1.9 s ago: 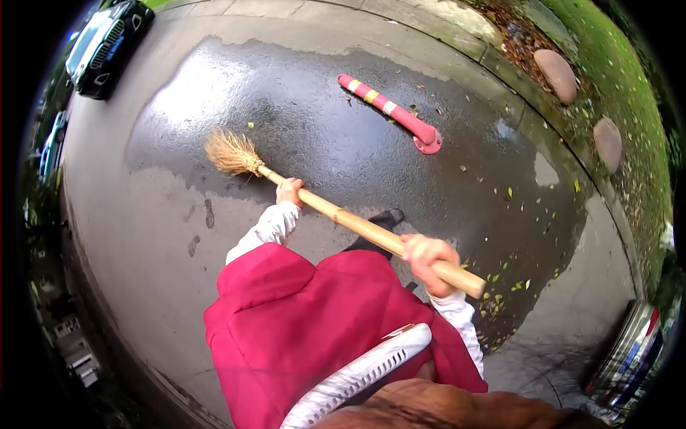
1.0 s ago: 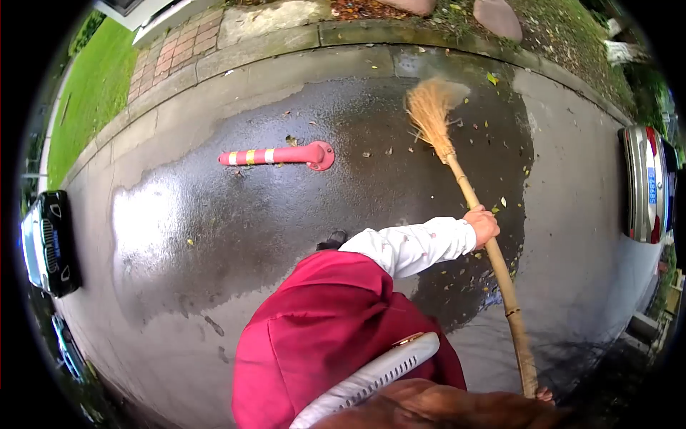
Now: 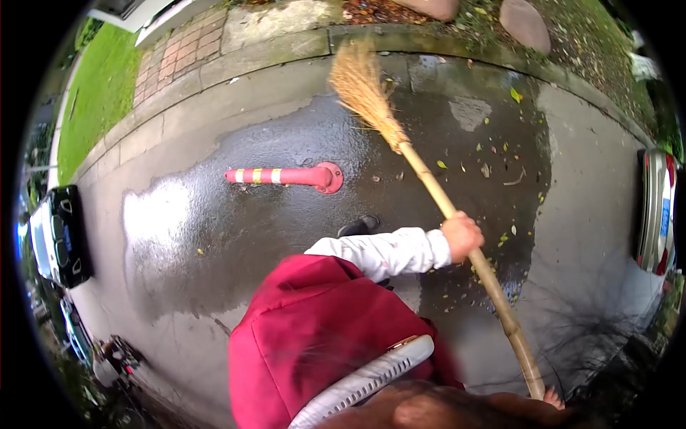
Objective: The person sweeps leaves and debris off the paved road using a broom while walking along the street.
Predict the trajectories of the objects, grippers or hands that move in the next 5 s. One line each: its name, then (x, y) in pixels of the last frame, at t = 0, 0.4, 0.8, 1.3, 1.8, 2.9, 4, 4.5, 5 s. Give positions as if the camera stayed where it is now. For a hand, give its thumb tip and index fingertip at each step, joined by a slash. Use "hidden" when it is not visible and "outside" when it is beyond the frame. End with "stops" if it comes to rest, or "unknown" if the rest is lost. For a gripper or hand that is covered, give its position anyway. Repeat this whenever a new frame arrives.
straw broom with bamboo handle: (441, 199) (294, 142) (459, 128) (482, 375) outside (417, 425) (450, 416) (525, 386) (499, 423)
left hand: (461, 249)/(467, 245) (268, 138)/(268, 132) (464, 173)/(471, 171) (479, 352)/(483, 350) (333, 417)/(334, 419) (380, 409)/(382, 410) (425, 410)/(425, 411) (520, 364)/(520, 366) (473, 425)/(472, 426)
right hand: (553, 405)/(549, 406) (352, 148)/(366, 146) (550, 313)/(547, 324) outside outside outside outside outside outside

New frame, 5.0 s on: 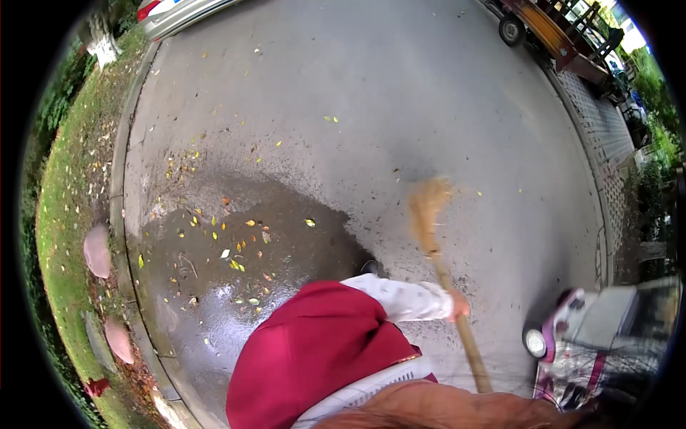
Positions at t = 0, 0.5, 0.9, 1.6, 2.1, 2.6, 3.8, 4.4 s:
straw broom with bamboo handle: (444, 279) (298, 174) (327, 205) (305, 50) (373, 80) (287, 19) (193, 95) (197, 174)
left hand: (452, 316)/(458, 313) (290, 196)/(288, 190) (349, 255)/(344, 257) (300, 74)/(297, 70) (391, 133)/(388, 135) (283, 44)/(281, 41) (204, 112)/(203, 112) (241, 219)/(235, 223)
right hand: outside (474, 121)/(478, 129) (302, 72)/(308, 69) outside (329, 3)/(329, 0) outside (228, 1)/outside (161, 102)/(159, 99)

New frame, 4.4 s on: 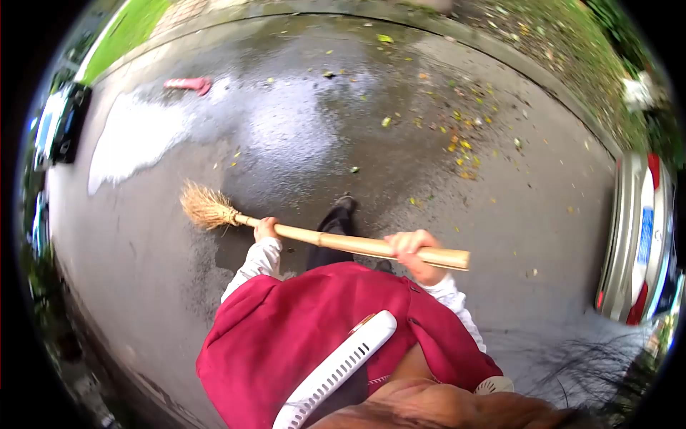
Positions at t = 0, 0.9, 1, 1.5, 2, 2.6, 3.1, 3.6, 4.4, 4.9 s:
straw broom with bamboo handle: (305, 235) (491, 118) (478, 112) (412, 66) (566, 138) (441, 388) (531, 323) (487, 418) outside hidden
left hand: (280, 231)/(278, 224) (476, 133)/(482, 128) (463, 125)/(469, 120) (367, 84)/(369, 79) (540, 144)/(544, 145) (387, 368)/(388, 371) (515, 284)/(512, 287) (448, 416)/(449, 419) (496, 424)/(496, 424) unknown
right hand: (401, 258)/(413, 254) (596, 253)/(588, 271) (604, 258)/(596, 272) (498, 66)/(506, 72) (605, 235)/(596, 249) outside outside/(468, 428) outside outside unknown

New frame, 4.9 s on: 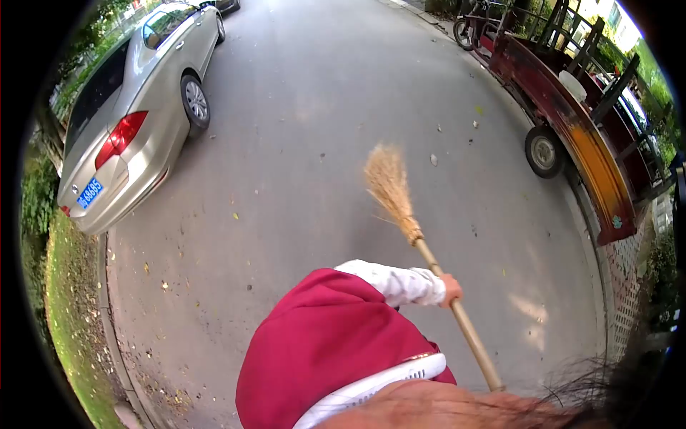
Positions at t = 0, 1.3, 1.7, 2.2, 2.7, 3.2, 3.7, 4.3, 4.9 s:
straw broom with bamboo handle: hidden (443, 90) (384, 77) (344, 36) (333, 19) (327, 11) outside outside outside

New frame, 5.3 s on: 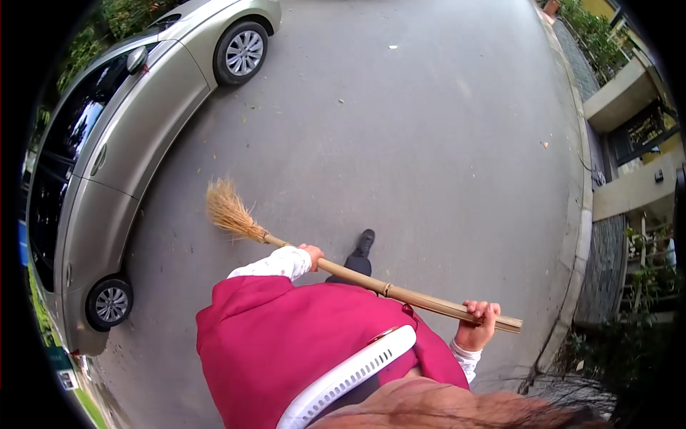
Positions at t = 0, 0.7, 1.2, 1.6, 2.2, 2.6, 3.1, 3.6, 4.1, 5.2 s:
straw broom with bamboo handle: (334, 269) (450, 79) (456, 27) (489, 10) outside outside outside outside outside outside
left hand: (319, 268)/(322, 263) (433, 105)/(435, 102) (442, 45)/(442, 43) (484, 25)/(485, 24) (448, 13)/(448, 12) outside outside outside outside outside
right hand: (493, 305)/(489, 311) (547, 75)/(545, 80) (529, 26)/(529, 29) (546, 7)/(545, 10) outside outside outside outside outside outside

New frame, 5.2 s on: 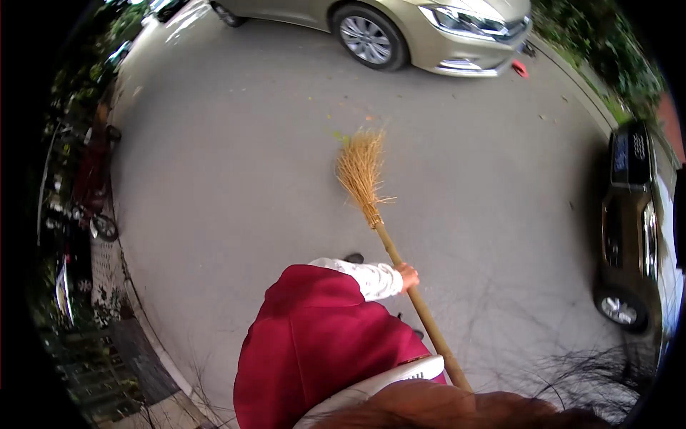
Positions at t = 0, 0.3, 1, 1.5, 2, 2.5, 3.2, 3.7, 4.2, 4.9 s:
straw broom with bamboo handle: (393, 255) (355, 156) (339, 82) (255, 68) (223, 116) (201, 67) (202, 57) (182, 72) (166, 87) hidden
left hand: (404, 285)/(408, 283) (380, 197)/(385, 195) (359, 116)/(360, 116) (262, 94)/(265, 92) (208, 143)/(210, 142) (211, 78)/(212, 77) (220, 67)/(221, 66) unknown
right hand: outside/(493, 428) (493, 365)/(479, 366) (409, 103)/(395, 115) (194, 97)/(193, 112) (91, 184)/(96, 186) (157, 84)/(155, 90) (174, 56)/(173, 58) unknown

